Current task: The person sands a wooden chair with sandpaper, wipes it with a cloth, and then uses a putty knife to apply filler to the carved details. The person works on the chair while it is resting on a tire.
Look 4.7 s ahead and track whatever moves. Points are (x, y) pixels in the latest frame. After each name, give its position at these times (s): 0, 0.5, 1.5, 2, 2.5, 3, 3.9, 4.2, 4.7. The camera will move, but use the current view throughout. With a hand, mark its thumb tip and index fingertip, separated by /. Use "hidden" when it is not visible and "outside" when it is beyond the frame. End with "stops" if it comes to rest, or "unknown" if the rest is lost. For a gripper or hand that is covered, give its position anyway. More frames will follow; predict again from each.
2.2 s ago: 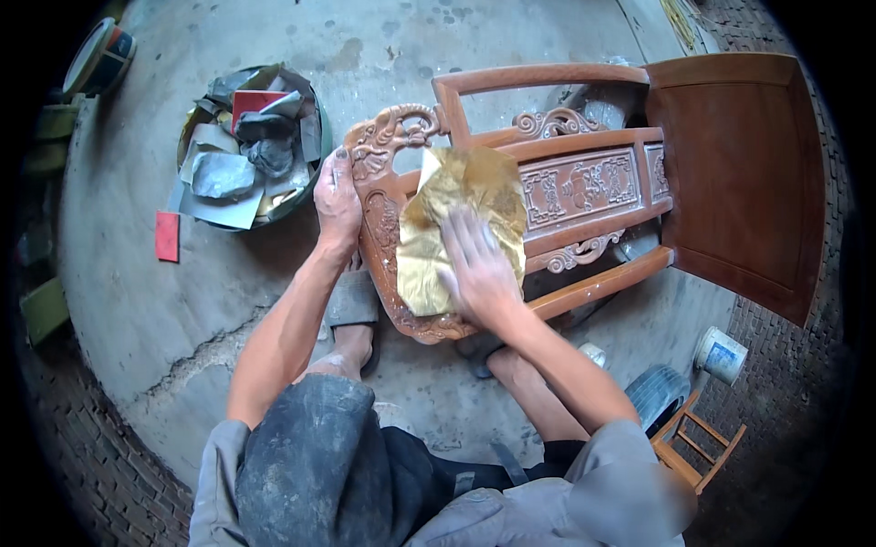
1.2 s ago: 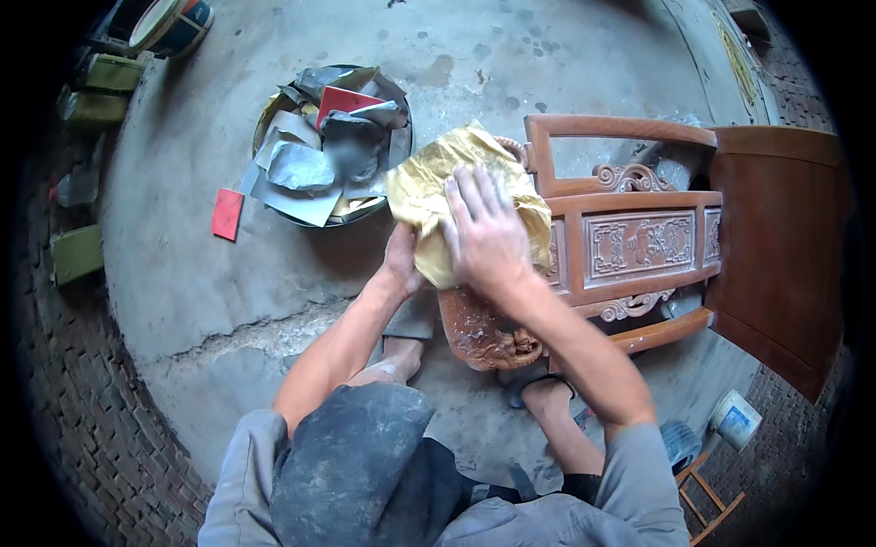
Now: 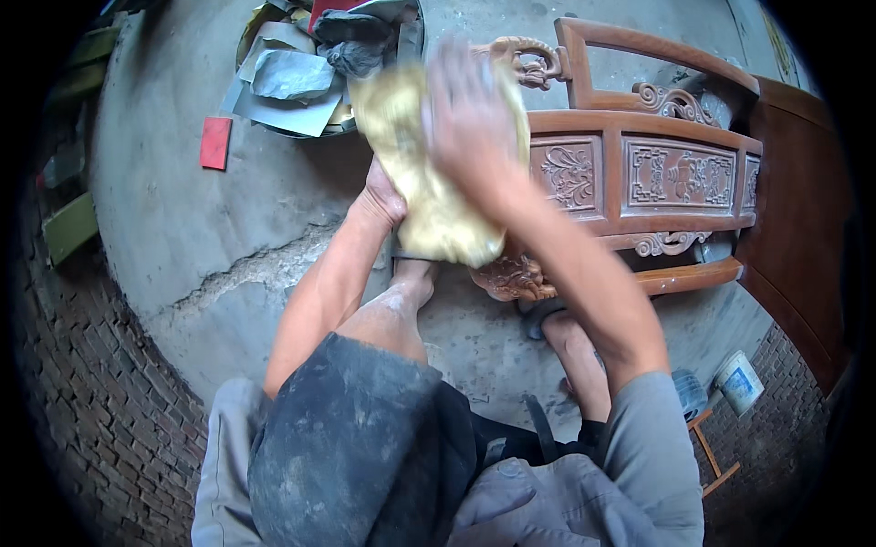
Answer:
large yellow sanding sheet: (435, 161) (469, 293) (528, 251) (648, 229) (576, 258) (581, 246) (640, 288) (703, 260) (703, 259)
left hand: (395, 130)/(436, 122) (389, 119)/(451, 126) (384, 138)/(439, 149) (399, 138)/(442, 140) (395, 139)/(434, 136) (391, 142)/(431, 139) (392, 132)/(425, 127) (373, 180)/(366, 202) (690, 238)/(565, 175)
right hand: (436, 148)/(433, 96) (457, 254)/(453, 210) (548, 217)/(602, 183) (671, 189)/(691, 169) (643, 190)/(662, 160) (588, 196)/(632, 168) (651, 273)/(684, 243) (713, 251)/(742, 241) (681, 264)/(710, 250)

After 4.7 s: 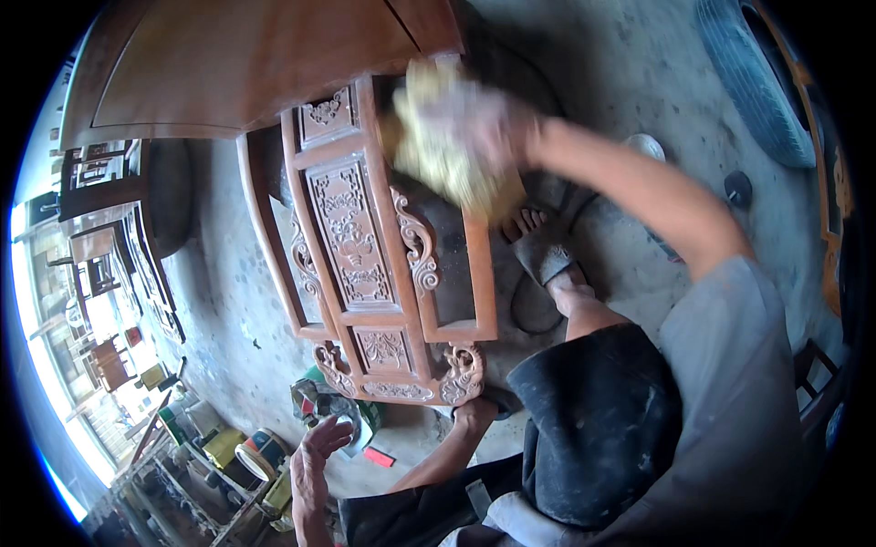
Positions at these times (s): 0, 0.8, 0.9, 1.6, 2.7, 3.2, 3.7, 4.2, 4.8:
large yellow sanding sheet: (449, 144) (457, 157) (452, 186) (428, 281) (397, 320) (364, 334) (358, 383) (409, 360) (363, 387)
left hand: (303, 444)/(334, 419) (375, 449)/(377, 431) (383, 450)/(382, 431) (451, 315)/(450, 290) (391, 291)/(347, 288) (400, 316)/(358, 308) (377, 363)/(346, 368) (437, 333)/(392, 331) (365, 396)/(364, 385)
right hand: (464, 177)/(427, 147) (464, 160)/(437, 125) (477, 195)/(449, 166) (480, 264)/(455, 228) (472, 250)/(461, 243) (467, 242)/(460, 241) (471, 237)/(462, 234) (474, 241)/(463, 241) (417, 120)/(388, 84)

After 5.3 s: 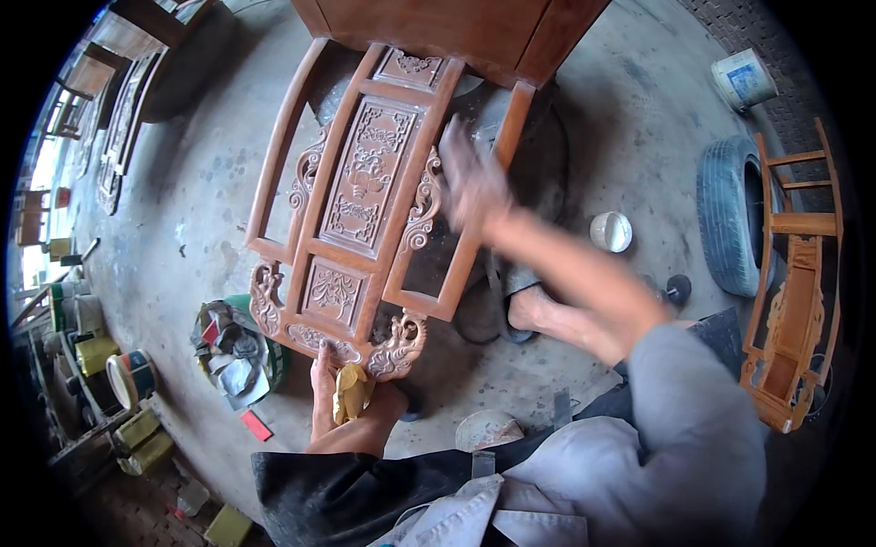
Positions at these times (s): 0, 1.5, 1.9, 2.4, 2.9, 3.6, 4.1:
large yellow sanding sheet: (352, 392) (369, 393) (371, 389) (372, 394) (371, 392) (374, 393) (378, 395)
left hand: (324, 343)/(343, 340) (342, 342)/(351, 340) (343, 341)/(352, 338) (351, 345)/(356, 342) (360, 343)/(356, 332) (358, 343)/(355, 328) (346, 345)/(357, 329)
right hand: (442, 191)/(453, 141) (380, 103)/(376, 64) (293, 275)/(280, 229) (282, 158)/(274, 135) (240, 241)/(234, 207) (259, 333)/(231, 303) (282, 246)/(255, 222)

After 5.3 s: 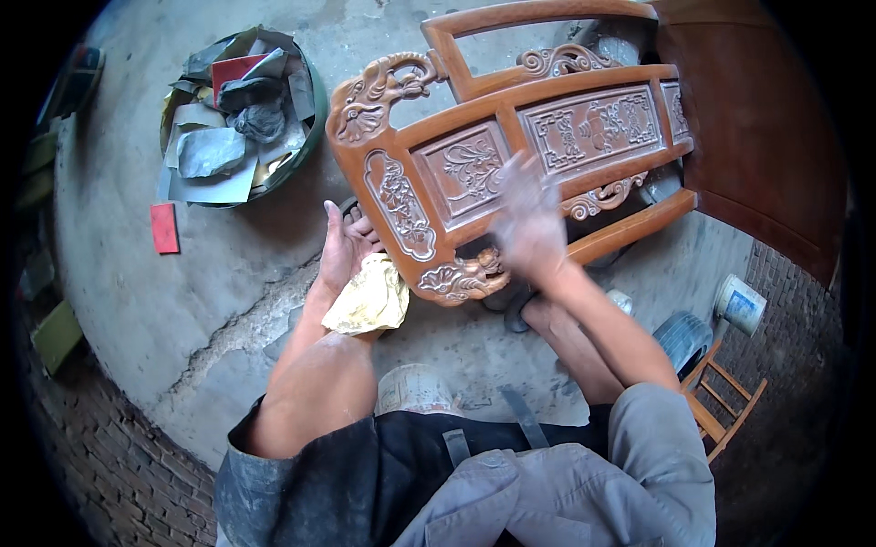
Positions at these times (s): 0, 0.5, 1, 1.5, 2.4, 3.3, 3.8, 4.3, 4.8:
large yellow sanding sheet: (368, 297) (367, 298) (367, 298) (371, 293) (371, 293) (363, 297) (348, 294) (327, 291) (311, 271)
left hand: (324, 203)/(396, 208) (323, 206)/(393, 211) (326, 206)/(394, 213) (332, 203)/(395, 208) (337, 205)/(396, 208) (327, 209)/(375, 207) (310, 206)/(365, 215) (319, 204)/(342, 199) (329, 188)/(337, 199)
right hand: (484, 232)/(492, 182) (522, 134)/(555, 90) (478, 243)/(485, 186) (428, 235)/(437, 174) (409, 226)/(420, 168) (625, 182)/(620, 160) (528, 187)/(551, 139) (519, 180)/(531, 138) (569, 264)/(584, 235)

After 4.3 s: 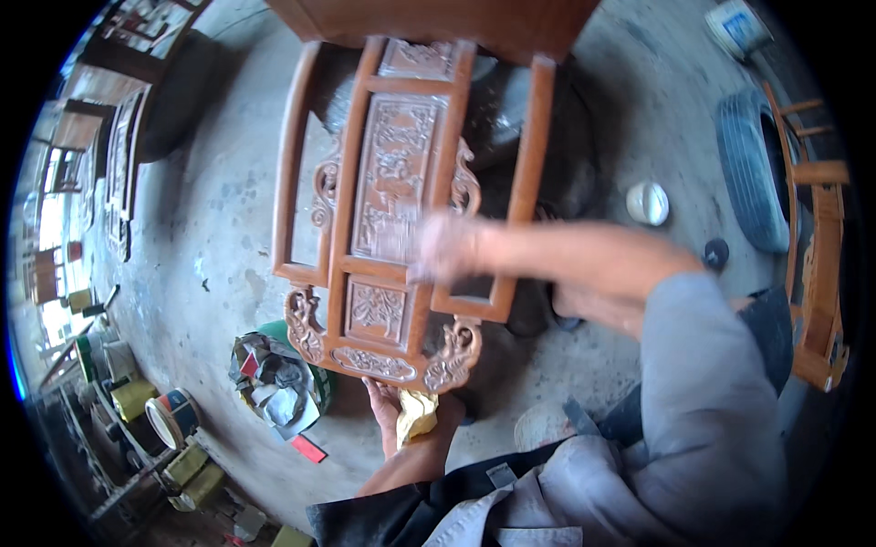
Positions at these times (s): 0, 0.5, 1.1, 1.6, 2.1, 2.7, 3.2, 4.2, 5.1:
carved wooden chair: (407, 134) (407, 134) (407, 134) (407, 134) (407, 134) (407, 134) (422, 114) (330, 31) (359, 23)
large yellow sanding sheet: (416, 416) (433, 422) (415, 416) (607, 312) (723, 313) (404, 426) (387, 447) (174, 325) (261, 437)
left hand: (362, 377)/(380, 356) (358, 365)/(376, 360) (356, 351)/(347, 349) (502, 284)/(484, 280) (511, 280)/(505, 284) (345, 342)/(341, 357) (339, 351)/(364, 348) (167, 235)/(191, 243) (206, 380)/(203, 364)
right hand: (415, 270)/(385, 245) (535, 256)/(518, 224) (498, 228)/(509, 225) (504, 236)/(511, 232) (481, 248)/(491, 245) (513, 211)/(502, 195) unknown

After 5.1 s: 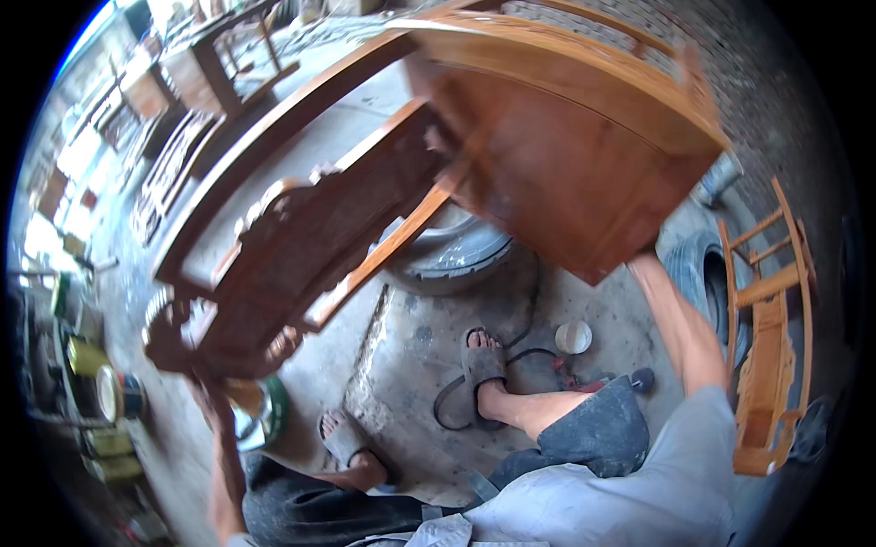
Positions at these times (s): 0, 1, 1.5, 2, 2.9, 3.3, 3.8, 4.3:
carved wooden chair: (390, 171) (364, 163) stops
large yellow sanding sheet: (244, 397) (238, 445) (297, 515) (229, 523) (229, 523) hidden hidden hidden
small grey sandpaper piece: hidden hidden (261, 371) (261, 371) (283, 395) (271, 415) (290, 410) (353, 422)
left hand: (190, 364)/(188, 355) (194, 416)/(194, 409) (295, 450)/(293, 443) (287, 414)/(283, 411) (282, 397)/(285, 401) (268, 417)/(264, 416) (257, 419)/(266, 385) (316, 418)/(315, 383)
right hand: (631, 204)/(618, 192) (576, 265)/(569, 258) (640, 323)/(630, 316) (563, 343)/(551, 342) (555, 339)/(548, 343) (473, 355)/(467, 347) (308, 391)/(303, 383) (383, 414)/(374, 400)

